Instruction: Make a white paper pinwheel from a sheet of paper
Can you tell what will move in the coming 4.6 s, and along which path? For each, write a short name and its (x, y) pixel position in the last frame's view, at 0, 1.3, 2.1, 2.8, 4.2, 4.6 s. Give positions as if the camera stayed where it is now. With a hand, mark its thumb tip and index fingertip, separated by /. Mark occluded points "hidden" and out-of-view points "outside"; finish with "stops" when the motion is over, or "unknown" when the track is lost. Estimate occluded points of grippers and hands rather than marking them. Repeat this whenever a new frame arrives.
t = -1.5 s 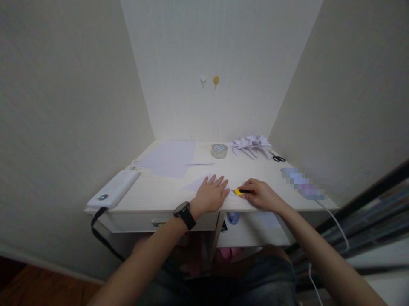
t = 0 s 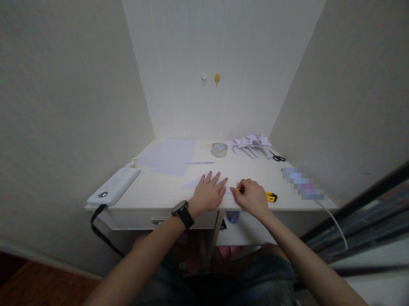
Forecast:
yellow utility knife: (256, 193) (254, 194) (247, 187) (242, 186) (254, 171) (251, 169)
left hand: (225, 189)/(226, 178) (217, 189)/(216, 177) (215, 187)/(215, 177) (214, 187)/(215, 177) (213, 185)/(207, 176) (214, 186)/(207, 176)
right hand: (233, 188)/(240, 191) (234, 193)/(238, 193) (239, 191)/(235, 189) (239, 192)/(236, 190) (248, 168)/(254, 170) (247, 167)/(252, 169)

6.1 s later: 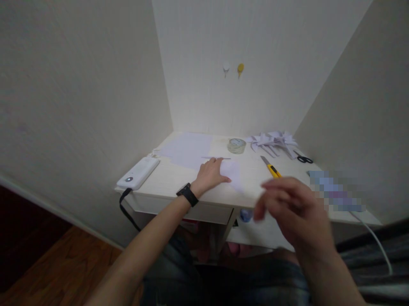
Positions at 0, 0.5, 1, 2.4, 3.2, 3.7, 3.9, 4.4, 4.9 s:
yellow utility knife: (274, 173) (274, 173) (274, 173) (274, 173) (274, 173) (274, 173) (274, 173) (274, 171) (264, 171)
folded white paper triangle: (229, 173) (231, 167) (231, 166) (229, 164) (230, 165) (231, 165) (231, 166) (232, 167) (229, 171)
left hand: (229, 180)/(223, 160) (229, 174)/(226, 159) (230, 168)/(224, 144) (231, 165)/(230, 165) (229, 169)/(228, 152) (229, 170)/(232, 169) (229, 170)/(232, 169) (231, 172)/(234, 165) (239, 164)/(241, 161)
right hand: (257, 203)/(250, 185) (241, 152)/(239, 155) (236, 158)/(239, 155) (235, 170)/(238, 164) (239, 168)/(241, 164) (243, 169)/(241, 167) (261, 168)/(259, 165) (273, 174)/(282, 179) (270, 178)/(271, 171)

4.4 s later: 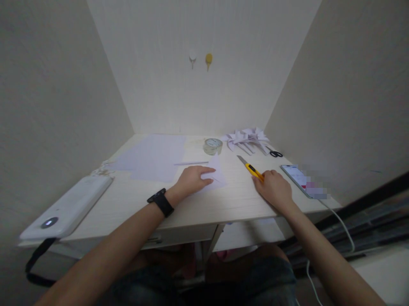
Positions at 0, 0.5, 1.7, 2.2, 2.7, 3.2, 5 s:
yellow utility knife: (256, 173) (249, 179) (259, 172) (254, 171) (255, 172) (267, 170) (274, 182)
folded white paper triangle: (212, 175) (210, 183) (210, 183) (210, 183) (210, 183) (215, 176) (215, 178)
left hand: (212, 181)/(214, 171) (221, 173)/(222, 168) (226, 180)/(222, 178) (213, 168)/(207, 172) (219, 183)/(220, 162) (219, 176)/(219, 175) (218, 185)/(217, 173)
right hand: (255, 176)/(263, 179) (255, 185)/(254, 175) (237, 174)/(234, 173) (236, 171)/(235, 170) (238, 170)/(236, 171) (244, 175)/(241, 175) (237, 183)/(237, 185)

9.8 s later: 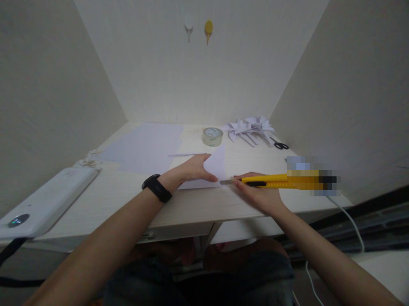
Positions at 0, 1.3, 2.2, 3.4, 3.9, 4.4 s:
yellow utility knife: (281, 181) (280, 177) (286, 183) (290, 182) (280, 175) (263, 167)
left hand: (217, 181)/(219, 165) (216, 176)/(213, 173) (215, 172)/(216, 164) (216, 177)/(217, 171) (216, 177)/(219, 166) (217, 180)/(222, 165)
right hand: (234, 178)/(235, 182) (234, 173)/(235, 176) (239, 174)/(241, 178) (241, 174)/(243, 177) (237, 177)/(239, 176) (241, 168)/(243, 167)

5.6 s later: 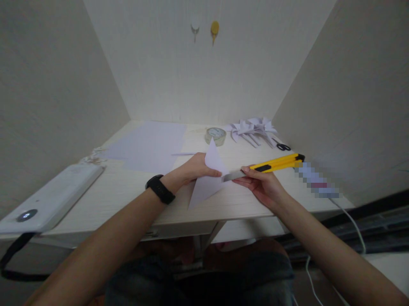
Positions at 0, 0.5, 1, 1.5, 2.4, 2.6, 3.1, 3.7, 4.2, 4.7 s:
yellow utility knife: (268, 167) (286, 184) (281, 180) (281, 181) (281, 182) (281, 182) (281, 181) (280, 185) stops
right hand: (242, 169)/(244, 169) (238, 175)/(239, 179) (235, 175)/(235, 177) (235, 175)/(235, 178) (234, 176)/(234, 179) (234, 176)/(234, 179) (234, 175)/(235, 180) stops

